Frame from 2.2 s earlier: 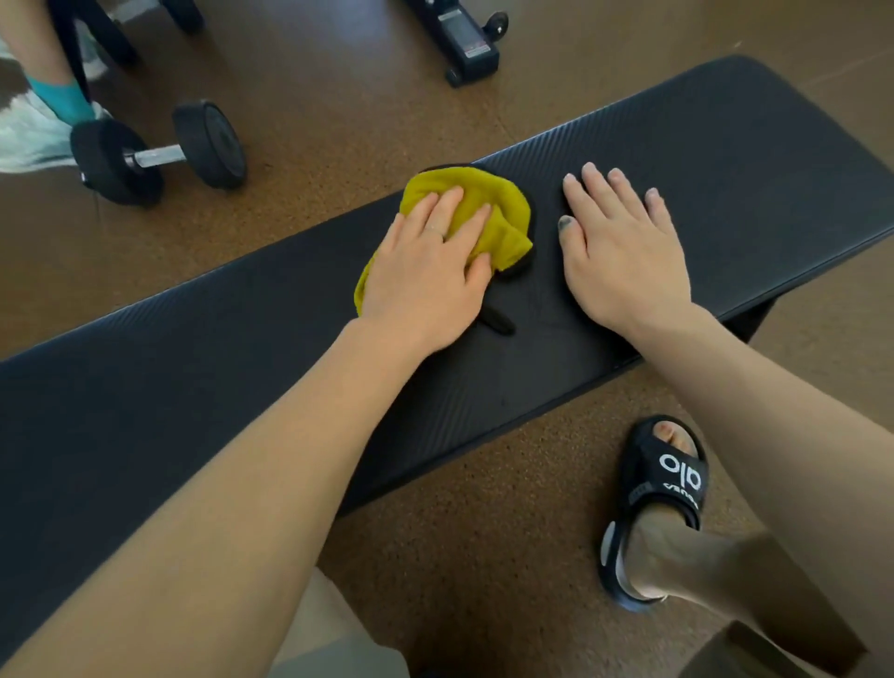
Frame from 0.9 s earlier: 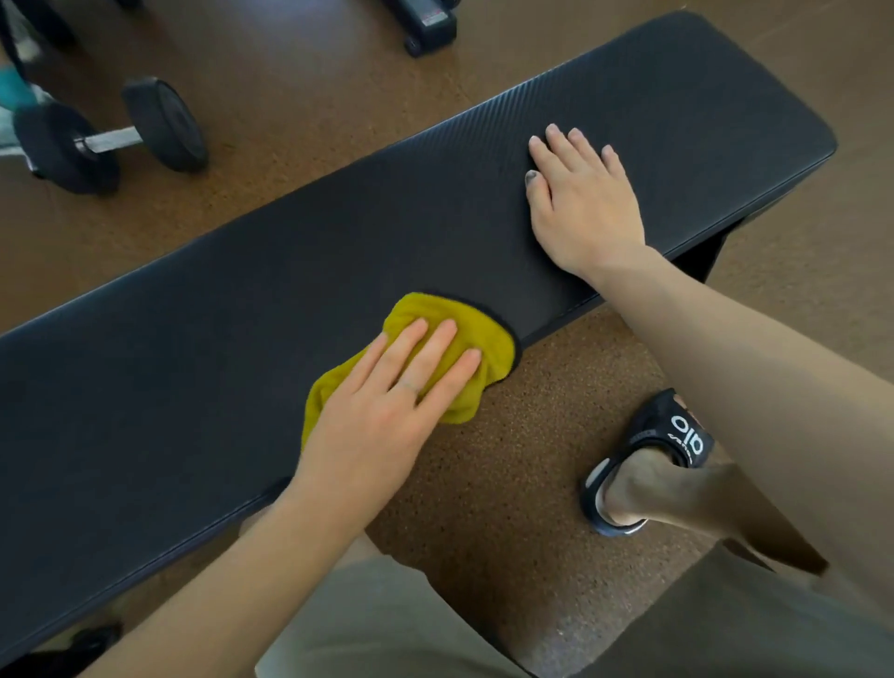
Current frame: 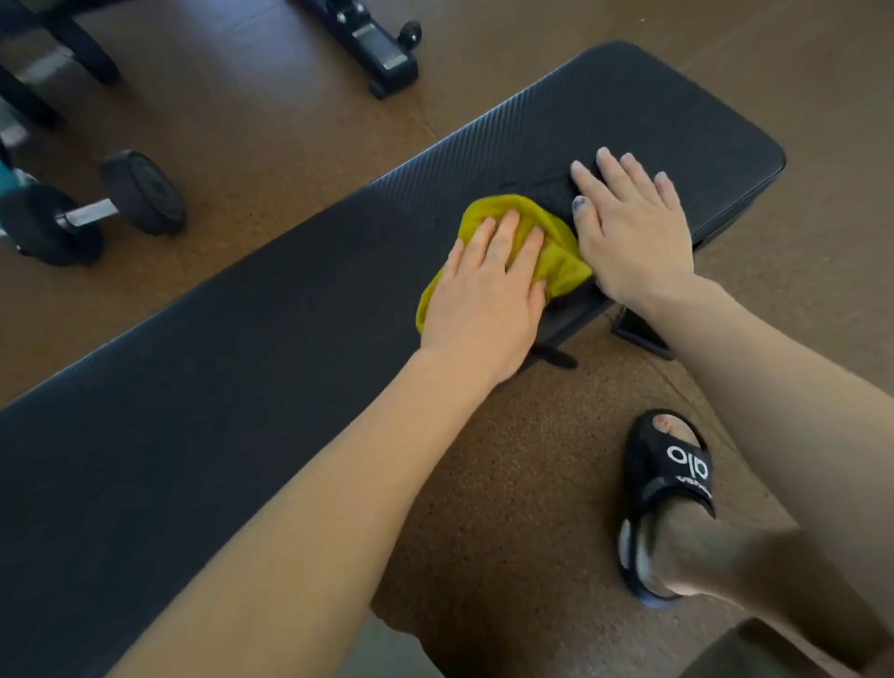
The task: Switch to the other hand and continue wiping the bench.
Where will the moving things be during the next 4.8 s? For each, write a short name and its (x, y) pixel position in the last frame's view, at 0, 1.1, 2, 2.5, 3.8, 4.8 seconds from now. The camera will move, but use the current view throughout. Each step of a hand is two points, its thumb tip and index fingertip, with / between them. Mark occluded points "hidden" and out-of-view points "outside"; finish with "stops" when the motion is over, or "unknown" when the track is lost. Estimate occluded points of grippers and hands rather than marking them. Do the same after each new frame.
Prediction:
yellow towel with black trim: (503, 263) (524, 185) (547, 292) (561, 296) (725, 157) (661, 106)
left hand: (539, 280)/(530, 229) (555, 201)/(549, 166) (573, 331)/(578, 266) (566, 348)/(595, 274) (765, 183)/(759, 125) (691, 119)/(660, 90)
right hand: (585, 197)/(582, 161) (613, 160)/(610, 136) (650, 147)/(647, 118) (702, 143)/(696, 114) (730, 96)/(689, 118) (693, 35)/(640, 93)

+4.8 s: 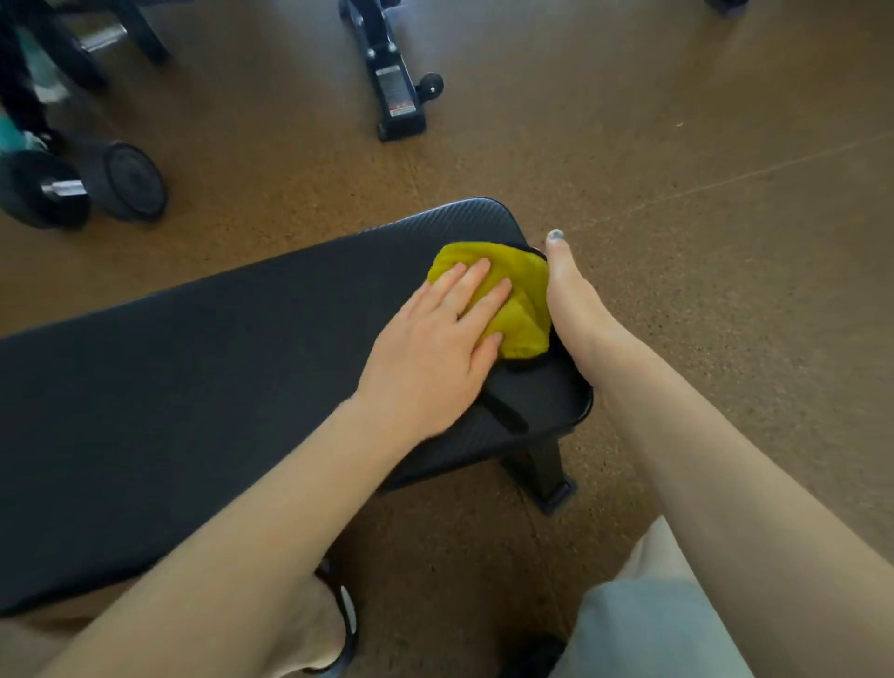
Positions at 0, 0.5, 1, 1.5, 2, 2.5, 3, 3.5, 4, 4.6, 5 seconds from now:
yellow towel with black trim: (482, 301) (459, 326) (434, 315) (444, 276) (324, 256) (454, 243) (484, 228) (481, 228) (412, 221) (420, 218) (497, 200)
left hand: (498, 331)/(499, 278) (477, 366)/(486, 313) (448, 352)/(448, 300) (462, 309)/(462, 261) (321, 259)/(319, 225) (471, 282)/(476, 240) (518, 261)/(526, 235) (496, 260)/(506, 227) (399, 236)/(409, 217) (415, 223)/(420, 201) (512, 228)/(520, 218)
right hand: (550, 229)/(513, 259) (544, 236)/(529, 261) (536, 246)/(518, 287) (529, 244)/(521, 294) (522, 242)/(522, 290) (532, 242)/(519, 282) (536, 227)/(523, 274) (542, 238)/(526, 269) (520, 243)/(524, 280) (520, 236)/(522, 291) (542, 227)/(522, 262)

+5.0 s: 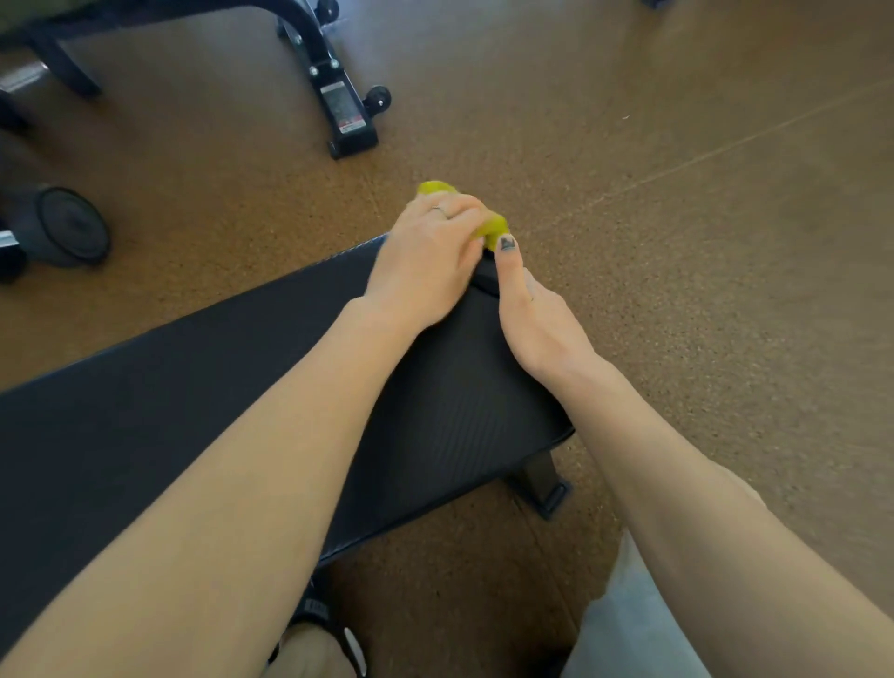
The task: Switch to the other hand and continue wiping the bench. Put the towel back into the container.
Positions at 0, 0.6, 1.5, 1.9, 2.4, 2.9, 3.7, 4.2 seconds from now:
yellow towel with black trim: (458, 214) (532, 238) hidden hidden hidden hidden hidden hidden
left hand: (477, 241)/(484, 229) (517, 175)/(550, 221) unknown
right hand: (507, 239)/(491, 274) (599, 178)/(562, 211) unknown

